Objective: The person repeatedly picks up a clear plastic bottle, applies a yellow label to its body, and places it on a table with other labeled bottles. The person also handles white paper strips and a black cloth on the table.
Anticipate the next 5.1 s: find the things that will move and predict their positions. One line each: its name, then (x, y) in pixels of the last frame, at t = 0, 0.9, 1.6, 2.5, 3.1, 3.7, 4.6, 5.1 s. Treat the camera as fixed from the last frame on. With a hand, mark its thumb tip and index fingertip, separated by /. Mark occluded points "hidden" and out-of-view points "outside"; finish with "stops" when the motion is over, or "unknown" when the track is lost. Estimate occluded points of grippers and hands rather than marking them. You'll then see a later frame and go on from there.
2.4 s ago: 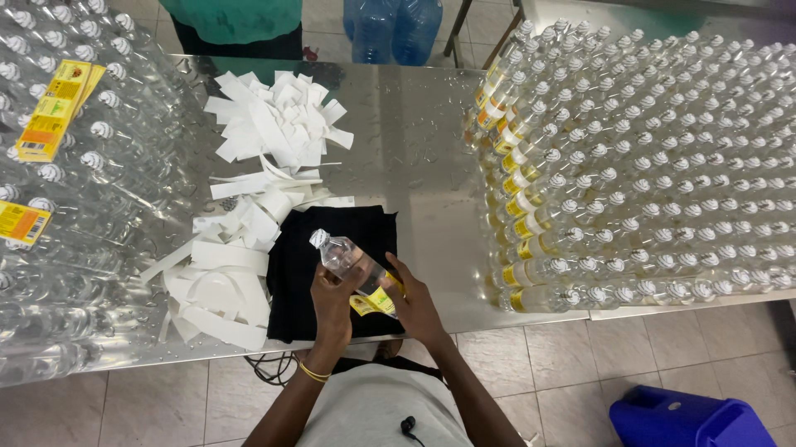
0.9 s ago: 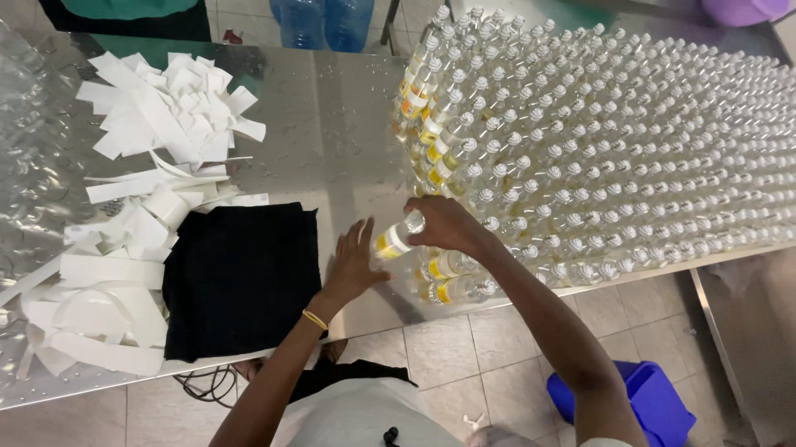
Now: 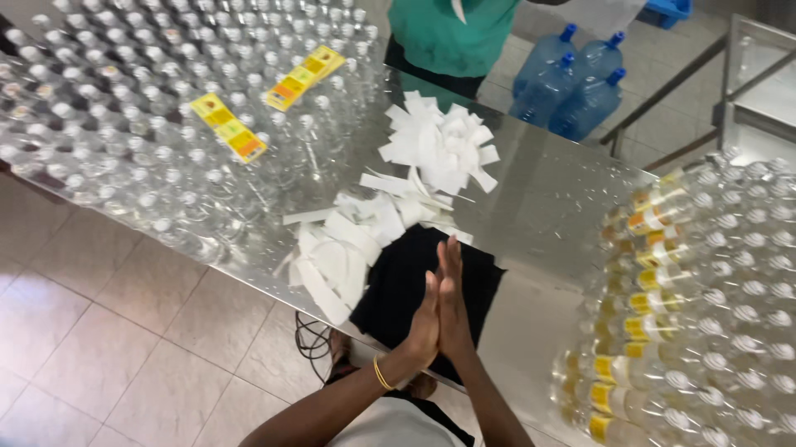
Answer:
clear plastic bottle: hidden (271, 159) (310, 178) (432, 302) (438, 287) (413, 281) stops
yellow label: hidden (228, 122) (191, 100) (308, 186) (332, 209) (393, 250) (430, 277) (442, 305)
left hand: (431, 277)/(449, 259) (259, 161)/(259, 149) (206, 137)/(213, 134) (272, 197)/(272, 187) (299, 217)/(293, 209) (357, 246)/(357, 236) (418, 269)/(422, 267) (432, 280)/(439, 276)
right hand: (434, 288)/(442, 249) (280, 177)/(278, 143) (334, 182)/(366, 166) (441, 292)/(482, 284) (386, 320)/(390, 302) (451, 311)/(439, 303) (419, 279)/(425, 263) (448, 273)/(441, 272)

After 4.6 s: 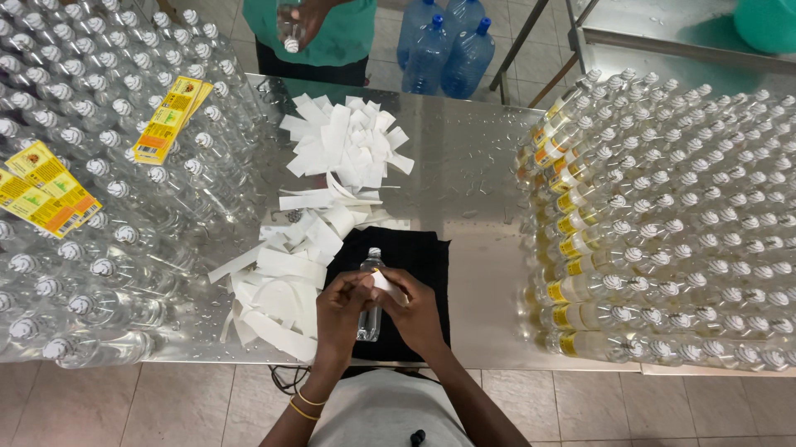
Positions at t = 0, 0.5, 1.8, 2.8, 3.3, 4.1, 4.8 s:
yellow label: (384, 284) (405, 307) (378, 309) (391, 305) (384, 311) (387, 263) (362, 315)
white backing paper strip: hidden hidden hidden hidden hidden (306, 269) (288, 263)
left hand: (370, 281)/(373, 277) (387, 286)/(392, 279) (370, 285)/(354, 266) (379, 286)/(393, 272) (370, 293)/(384, 279) (284, 263)/(294, 270) (359, 303)/(367, 309)
right hand: (374, 291)/(374, 272) (400, 275)/(393, 275) (402, 285)/(399, 271) (391, 287)/(389, 278) (381, 289)/(380, 279) (444, 270)/(448, 264) (391, 337)/(378, 331)

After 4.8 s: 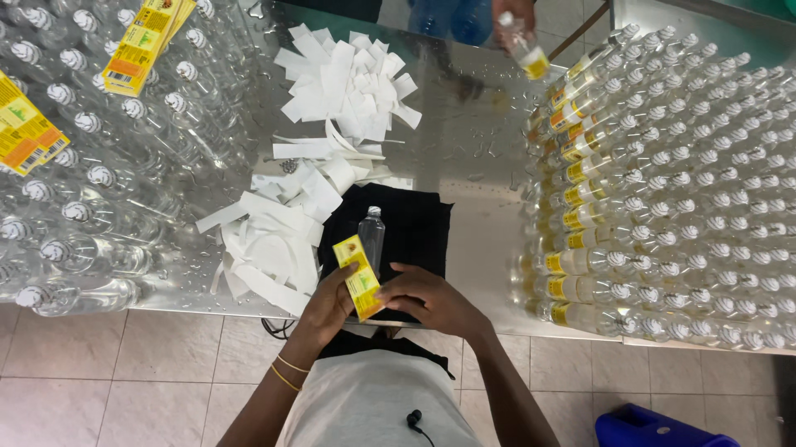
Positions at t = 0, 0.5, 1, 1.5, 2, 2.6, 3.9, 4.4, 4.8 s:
clear plastic bottle: (369, 248) (369, 248) (369, 248) (369, 248) (369, 248) (373, 242) (475, 265) (550, 267) (558, 276)
yellow label: (358, 277) (367, 264) (361, 274) (363, 274) (360, 276) (371, 271) (447, 290) (498, 259) (517, 274)
left hand: (354, 264)/(362, 269) (363, 266)/(356, 270) (353, 266)/(346, 277) (355, 267)/(345, 280) (355, 268)/(345, 282) (353, 267)/(348, 266) (481, 282)/(457, 222) (499, 299)/(488, 253) (495, 274)/(506, 249)
right hand: (389, 302)/(375, 296) (394, 303)/(390, 283) (385, 279)/(386, 279) (387, 277)/(387, 278) (383, 279)/(384, 282) (376, 281)/(408, 267) (484, 278)/(524, 221) (550, 258)/(582, 222) (557, 296)/(560, 246)

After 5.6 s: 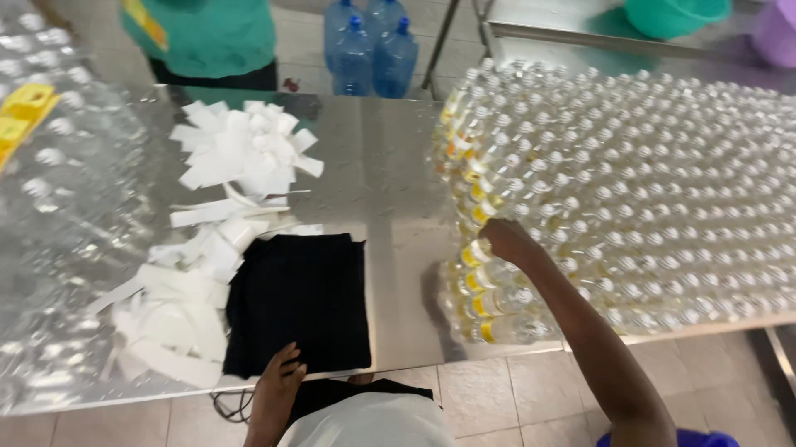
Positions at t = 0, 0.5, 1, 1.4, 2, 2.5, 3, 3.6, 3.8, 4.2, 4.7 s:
clear plastic bottle: hidden hidden (21, 278) (53, 270) (286, 318) (333, 310) (294, 306) (298, 315) stops
yellow label: (473, 255) (453, 249) stops
yellow label: hidden outside outside outside outside (25, 242) (113, 238) (246, 268) (261, 264) (266, 277) (278, 283)
left hand: (303, 367)/(294, 345) (168, 313)/(212, 264) outside outside unknown
right hand: (495, 246)/(478, 237) (193, 362)/(184, 302) (50, 291)/(12, 242) (39, 293)/(41, 245) (270, 292)/(293, 279) (364, 298)/(380, 286) (274, 349)/(278, 328) (337, 293)/(329, 287) (320, 289)/(317, 279) (261, 292)/(272, 256) (280, 290)/(284, 270)

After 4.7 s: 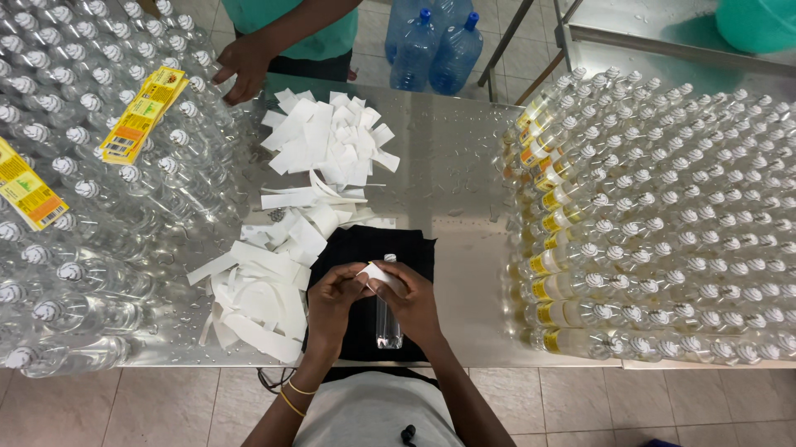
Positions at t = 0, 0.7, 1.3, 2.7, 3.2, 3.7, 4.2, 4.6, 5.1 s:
yellow label: (379, 277) (363, 272) (354, 292) (366, 313) (329, 284) (341, 259) (386, 256) (341, 296) (379, 297)
white backing paper strip: hidden hidden hidden hidden (305, 277) (265, 264) stops
left hand: (363, 275)/(365, 264) (328, 261)/(327, 246) (349, 268)/(347, 250) (347, 280)/(357, 271) (292, 277)/(310, 275) (230, 275)/(239, 272) (290, 275)/(311, 275) (348, 291)/(352, 295) (372, 299)/(368, 300)
right hand: (373, 281)/(376, 263) (416, 293)/(414, 288) (404, 260)/(385, 251) (360, 283)/(357, 280) (348, 282)/(343, 281) (398, 259)/(395, 259) (425, 252)/(422, 254) (390, 329)/(386, 328) (443, 336)/(432, 343)

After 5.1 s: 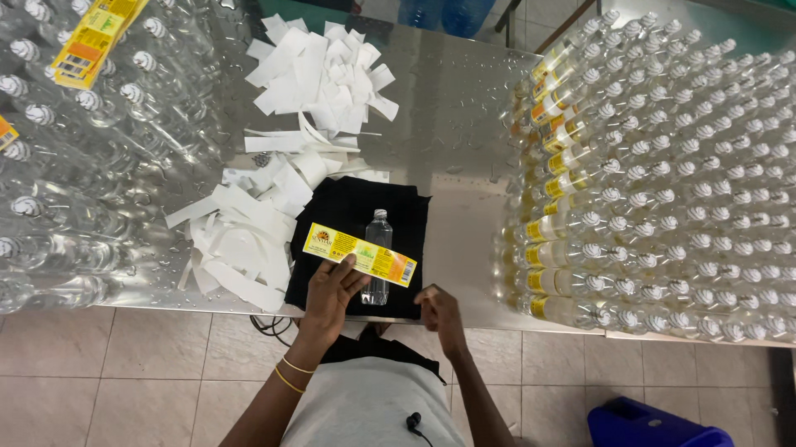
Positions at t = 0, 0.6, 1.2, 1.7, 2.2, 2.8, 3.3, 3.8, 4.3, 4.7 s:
clear plastic bottle: (377, 257) (377, 257) (377, 257) (377, 257) (377, 257) (360, 257) (365, 252) (393, 246) (418, 221) (420, 235)
yellow label: (359, 255) (370, 272) (373, 280) (374, 282) (373, 280) (376, 284) (391, 276) (409, 278) (384, 240) (396, 255)
left hand: (354, 255)/(351, 255) (363, 271)/(361, 274) (368, 279)/(362, 292) (365, 282)/(360, 288) (363, 282)/(358, 291) (350, 258)/(336, 240) (383, 242)/(362, 228) (416, 238)/(375, 194) (431, 251)/(375, 184) (413, 263)/(395, 222)
right hand: (427, 296)/(415, 302) (391, 278)/(391, 284) (392, 285)/(396, 282) (392, 287)/(402, 279) (387, 285)/(394, 281) (377, 309)/(411, 268) (379, 284)/(405, 241) (450, 251)/(446, 225) (421, 208)/(453, 170) (420, 230)/(458, 190)

